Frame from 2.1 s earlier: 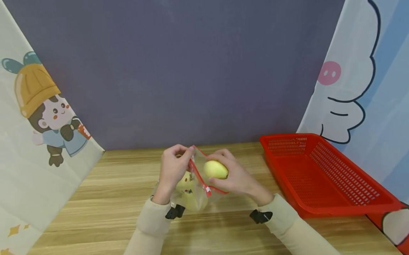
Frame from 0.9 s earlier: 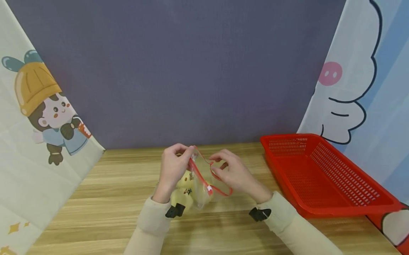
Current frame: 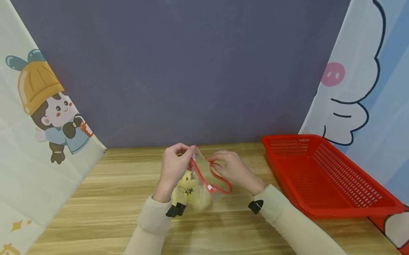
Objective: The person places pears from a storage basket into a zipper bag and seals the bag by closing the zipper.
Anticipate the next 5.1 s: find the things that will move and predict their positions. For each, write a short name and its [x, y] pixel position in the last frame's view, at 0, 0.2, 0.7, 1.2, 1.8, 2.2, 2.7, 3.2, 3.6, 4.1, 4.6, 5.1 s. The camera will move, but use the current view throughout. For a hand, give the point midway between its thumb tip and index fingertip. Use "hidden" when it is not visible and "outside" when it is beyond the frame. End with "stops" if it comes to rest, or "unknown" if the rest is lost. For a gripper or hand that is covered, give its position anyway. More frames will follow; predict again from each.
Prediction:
clear zipper bag with red seal: [196, 182] [196, 182] [197, 184] [200, 183] [191, 181] [190, 181] [193, 176] [201, 171] [204, 163] [205, 157] [209, 155] [214, 155]
pale yellow pear: [201, 198] [201, 198] [201, 198] [201, 198] [201, 198] [201, 198] [201, 197] [198, 186] [194, 176] [188, 171] [192, 168] [198, 166]
left hand: [196, 150] [199, 151] [200, 154] [202, 168] [219, 204] [216, 207] [206, 182] [196, 172] [189, 159] [179, 143] [175, 131] [181, 129]
right hand: [211, 164] [211, 163] [215, 160] [216, 159] [218, 158] [219, 158] [224, 155] [230, 150] [236, 144] [241, 136] [248, 129] [254, 125]

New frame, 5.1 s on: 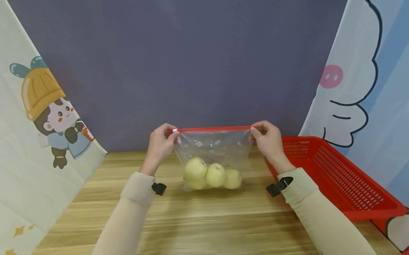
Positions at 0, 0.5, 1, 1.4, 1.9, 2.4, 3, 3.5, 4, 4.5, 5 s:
clear zipper bag with red seal: [213, 158] [215, 158] [215, 158] [216, 160] [216, 162] [216, 164] [219, 165] stops
pale yellow pear: [196, 170] [199, 171] [199, 172] [199, 172] [199, 173] [199, 174] [203, 175] stops
left hand: [180, 132] [180, 134] [178, 134] [181, 134] [184, 135] [184, 135] [189, 136] stops
right hand: [253, 128] [254, 128] [254, 127] [249, 125] [214, 132] [191, 132] [188, 134] [190, 135] [194, 137] [197, 136] [193, 138]

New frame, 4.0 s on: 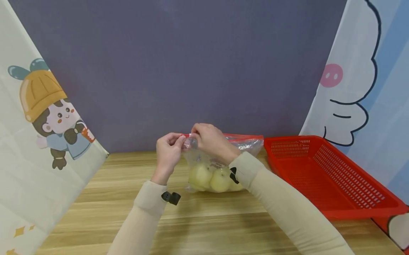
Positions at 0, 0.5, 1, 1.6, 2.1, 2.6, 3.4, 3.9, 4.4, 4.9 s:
right hand: [192, 137] [195, 136] [191, 138] [195, 138] [199, 138] [203, 138] [212, 138] [216, 137] [222, 136] [228, 136]

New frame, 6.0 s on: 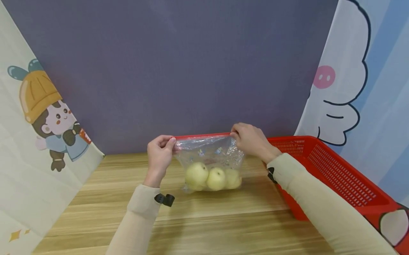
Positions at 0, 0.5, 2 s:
right hand: [233, 136] [240, 135] [249, 131]

